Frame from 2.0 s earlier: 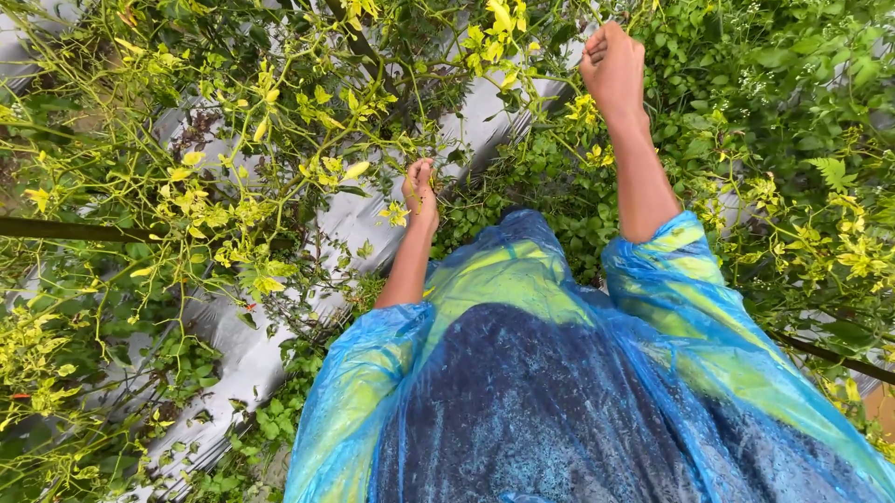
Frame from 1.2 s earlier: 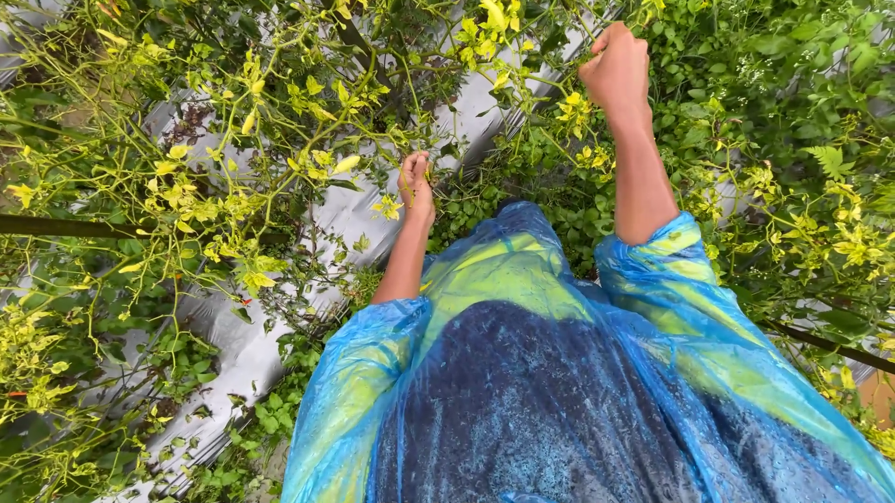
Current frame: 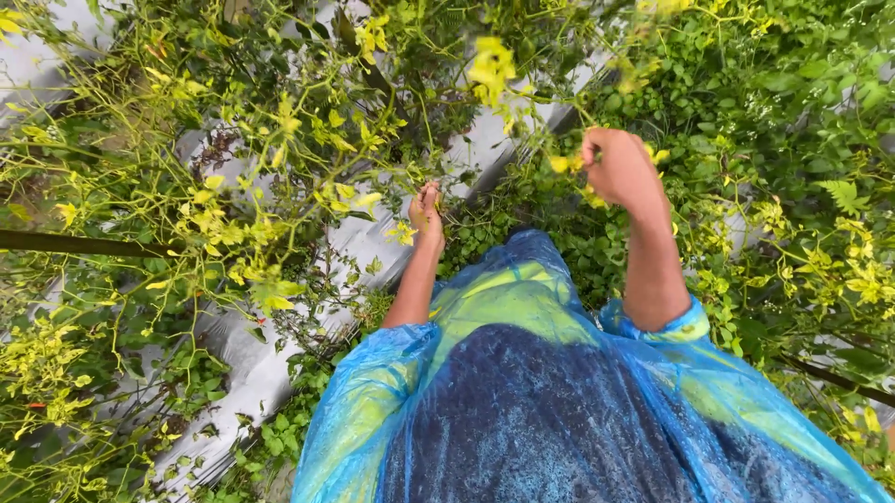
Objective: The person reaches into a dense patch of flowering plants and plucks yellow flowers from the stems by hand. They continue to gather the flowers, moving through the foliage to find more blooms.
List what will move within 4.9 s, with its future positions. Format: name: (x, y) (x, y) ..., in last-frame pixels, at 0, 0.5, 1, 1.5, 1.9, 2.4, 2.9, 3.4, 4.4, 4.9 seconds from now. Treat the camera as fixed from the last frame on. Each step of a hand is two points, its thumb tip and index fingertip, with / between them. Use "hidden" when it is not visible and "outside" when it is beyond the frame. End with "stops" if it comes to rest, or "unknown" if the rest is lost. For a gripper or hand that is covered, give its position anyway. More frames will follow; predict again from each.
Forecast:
left hand: (430, 186)/(436, 183) (441, 176)/(443, 168) (435, 173)/(456, 163) (541, 156)/(544, 146) (545, 135)/(549, 116) (547, 118)/(552, 101) (541, 119)/(544, 103) (524, 120)/(520, 108) (533, 123)/(522, 112) (536, 125)/(523, 111)
right hand: (594, 165)/(590, 165) (671, 152)/(674, 144) (628, 97)/(625, 92) (577, 40)/(589, 5) (568, 26)/(576, 8) (574, 16)/(579, 7) (588, 18)/outside (601, 105)/(597, 103) (546, 95)/(544, 91) (576, 68)/(572, 62)

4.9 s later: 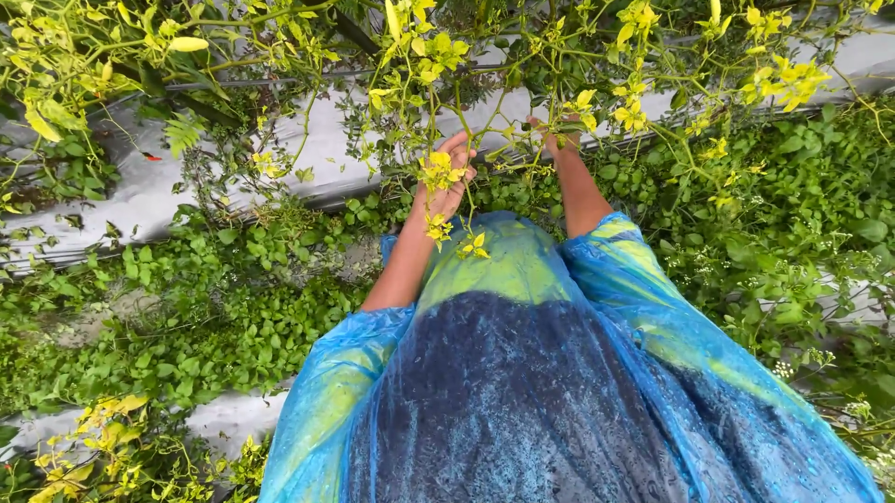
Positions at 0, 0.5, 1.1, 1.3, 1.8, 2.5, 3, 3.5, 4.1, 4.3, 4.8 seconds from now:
chili branch with yellow leaves: (427, 53) (427, 53) (427, 53) (427, 53) (427, 53) (427, 53) (427, 53) (427, 53) (427, 53) (427, 53) outside
left hand: (464, 154)/(467, 132) (463, 156)/(467, 135) (469, 160)/(472, 138) (472, 160)/(475, 137) (471, 161)/(473, 139) (473, 165)/(474, 144) (407, 186)/(415, 179) (467, 24)/(481, 7) (483, 7)/outside outside outside
right hand: (565, 122)/(569, 113) (556, 102)/(559, 93) (579, 115)/(577, 102) (587, 122)/(587, 109) (582, 120)/(576, 112) (550, 145)/(559, 133) (565, 143)/(574, 158) (571, 114)/(566, 129) outside outside (506, 24)/(503, 10)

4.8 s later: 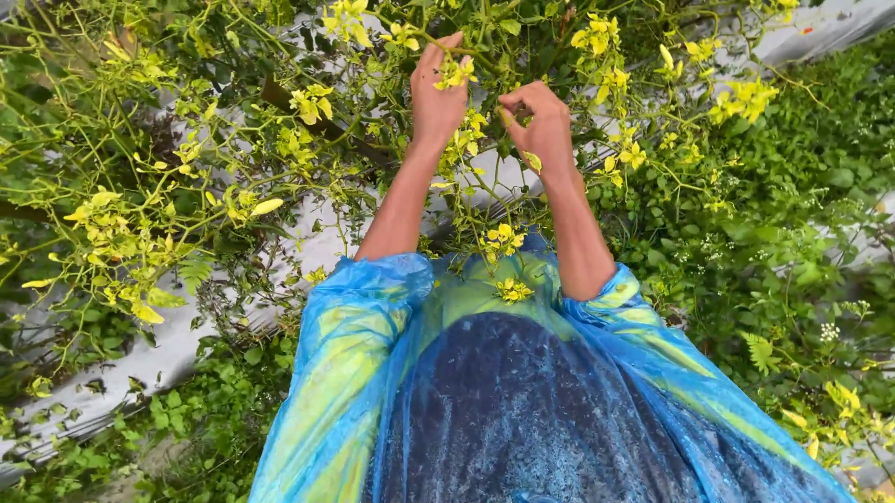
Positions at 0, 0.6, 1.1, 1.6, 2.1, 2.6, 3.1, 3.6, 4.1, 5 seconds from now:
chili branch with yellow leaves: (450, 67) (452, 114) (453, 144) (453, 143) (451, 140) (452, 138) (453, 137) (451, 137) (447, 135) (455, 134)
left hand: (459, 83)/(462, 36) (469, 94)/(462, 73) (474, 130)/(469, 111) (492, 153)/(487, 132) (489, 153)/(484, 132) (488, 151)/(483, 131) (488, 151)/(484, 131) (488, 153)/(481, 130) (483, 147)/(480, 126) (491, 164)/(484, 144)
right hand: (504, 112)/(500, 103) (497, 156)/(498, 131) (522, 119)/(509, 112) (490, 105)/(502, 114) (493, 107)/(502, 111) (505, 110)/(493, 90) (488, 102)/(489, 85) (487, 98)/(495, 93) (507, 121)/(500, 123) (480, 149)/(460, 129)

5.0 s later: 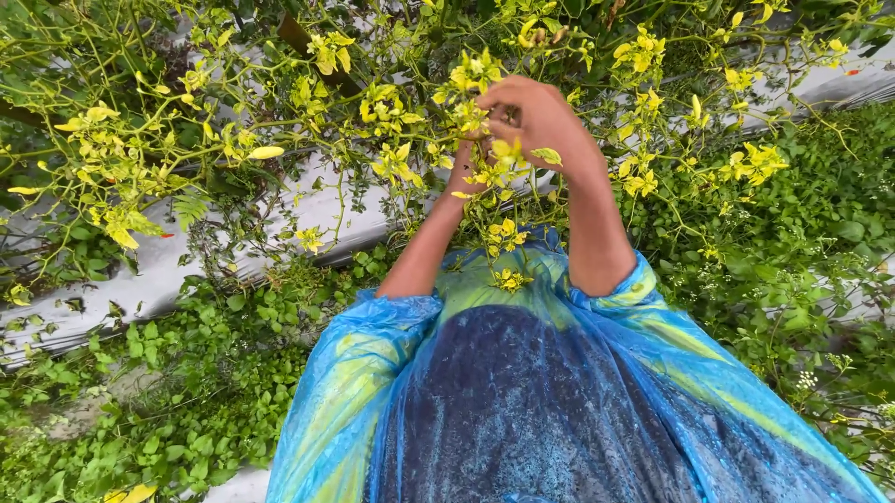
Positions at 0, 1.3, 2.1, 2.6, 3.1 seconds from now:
chili branch with yellow leaves: (470, 109) (482, 144) stops
small yellow chili pepper: (527, 28) (527, 28) (527, 28) (527, 28) (564, 102)
left hand: (503, 149)/(499, 127) (509, 120)/(525, 104) (514, 123)/(522, 97) (520, 137)/(534, 109) (514, 144)/(525, 116)
right hand: (492, 128)/(475, 103) (553, 84)/(555, 85) (631, 46)/(626, 42) (572, 85)/(570, 78) (572, 106)/(574, 106)

